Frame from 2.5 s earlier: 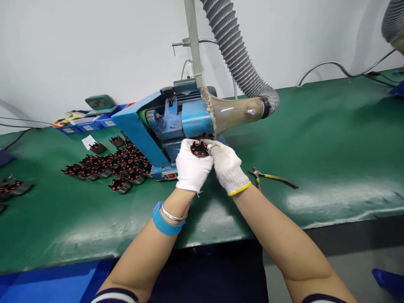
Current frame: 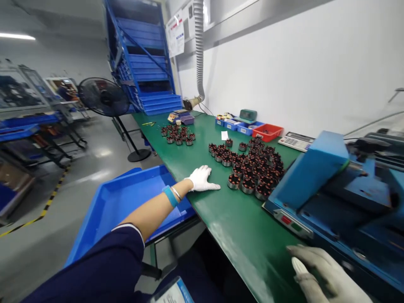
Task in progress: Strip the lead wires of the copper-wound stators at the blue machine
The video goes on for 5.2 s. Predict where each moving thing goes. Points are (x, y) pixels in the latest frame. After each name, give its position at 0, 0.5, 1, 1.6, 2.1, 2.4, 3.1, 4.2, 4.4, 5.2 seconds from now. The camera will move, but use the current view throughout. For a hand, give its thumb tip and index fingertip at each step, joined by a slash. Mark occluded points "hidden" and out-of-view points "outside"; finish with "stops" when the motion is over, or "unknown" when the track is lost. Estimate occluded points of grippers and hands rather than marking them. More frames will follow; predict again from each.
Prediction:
copper-wound black stator: (234, 181) (229, 195) (325, 249) outside outside (354, 242) (352, 240) outside (389, 266) (334, 245)
left hand: (221, 189)/(212, 170) (236, 206)/(229, 184) (328, 264)/(320, 227) outside/(399, 236) outside/(390, 234) (372, 267)/(354, 222) (358, 258)/(348, 217) (392, 260)/outside (363, 265)/(381, 239) (341, 275)/(344, 236)

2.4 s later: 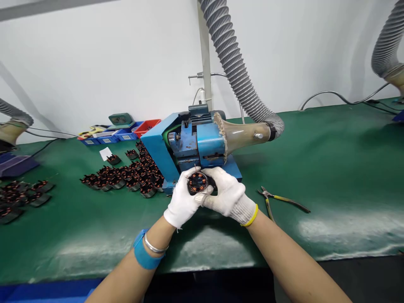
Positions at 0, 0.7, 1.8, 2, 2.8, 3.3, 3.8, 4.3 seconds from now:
copper-wound black stator: (198, 183) (196, 183) (213, 170) (209, 182) (192, 193) (191, 191) (191, 193) (187, 193)
left hand: (209, 187)/(198, 169) (204, 188)/(193, 169) (212, 176)/(211, 160) (208, 189)/(204, 171) (200, 207)/(197, 181) (196, 199)/(190, 177) (196, 200)/(190, 180) (193, 201)/(188, 183)
right hand: (198, 195)/(200, 172) (205, 184)/(205, 171) (207, 168)/(210, 160) (198, 185)/(204, 169) (214, 178)/(215, 163) (208, 192)/(203, 169) (206, 196)/(199, 172) (224, 180)/(220, 177)

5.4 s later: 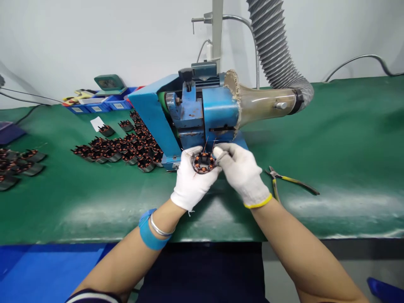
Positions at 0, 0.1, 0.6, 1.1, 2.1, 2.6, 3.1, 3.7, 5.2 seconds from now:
copper-wound black stator: (204, 162) (205, 159) (215, 145) (217, 143) (94, 203) hidden hidden hidden hidden
copper-wound black stator: hidden hidden hidden hidden (85, 156) (85, 156) (85, 162) (178, 199) hidden
left hand: (218, 168)/(201, 150) (222, 162)/(206, 146) (227, 147)/(215, 137) (229, 144)/(216, 135) (110, 203)/(88, 202) (82, 168)/(62, 167) (88, 165)/(83, 163) (185, 205)/(175, 187) unknown
right hand: (217, 146)/(218, 147) (212, 152)/(212, 148) (224, 142)/(217, 137) (225, 139)/(219, 134) (196, 190)/(190, 183) (190, 198)/(186, 189) unknown

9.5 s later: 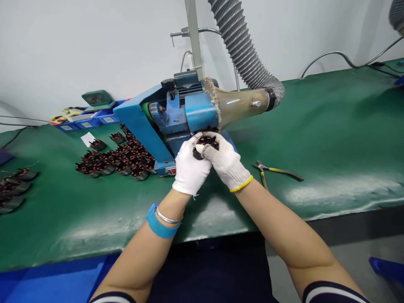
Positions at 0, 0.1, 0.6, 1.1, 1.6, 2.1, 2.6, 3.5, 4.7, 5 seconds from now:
copper-wound black stator: (206, 146) (206, 150) (180, 164) (180, 166) (181, 167) (183, 165) (189, 168) (200, 155) (205, 145) (205, 145)
left hand: (208, 153)/(201, 135) (207, 160)/(199, 141) (197, 168)/(183, 150) (197, 172)/(187, 153) (192, 172)/(183, 154) (198, 172)/(183, 153) (203, 172)/(187, 156) (211, 159)/(196, 143) (217, 147)/(202, 137) (218, 147)/(202, 137)
right hand: (198, 147)/(200, 136) (194, 155)/(199, 140) (198, 172)/(182, 165) (197, 171)/(186, 164) (195, 159)/(193, 158) (201, 148)/(202, 149) (203, 148)/(205, 151) (207, 149)/(200, 145) (213, 139)/(204, 136) (214, 138)/(204, 136)

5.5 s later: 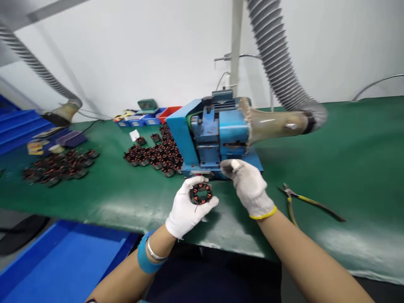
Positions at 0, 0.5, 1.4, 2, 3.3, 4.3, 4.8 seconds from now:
copper-wound black stator: (201, 193) (86, 183) hidden hidden hidden hidden hidden
copper-wound black stator: hidden hidden (150, 192) (194, 206) (230, 153) (234, 152) (234, 154)
left hand: (215, 201)/(203, 182) (117, 186)/(98, 193) (154, 200)/(153, 192) (180, 211)/(178, 191) (198, 211)/(196, 194) (196, 211)/(196, 196) (196, 213)/(196, 198)
right hand: (228, 163)/(223, 165) (211, 181)/(208, 183) (199, 206)/(197, 191) (199, 217)/(193, 188) (219, 155)/(232, 147) (223, 153)/(236, 147) (222, 157)/(235, 150)

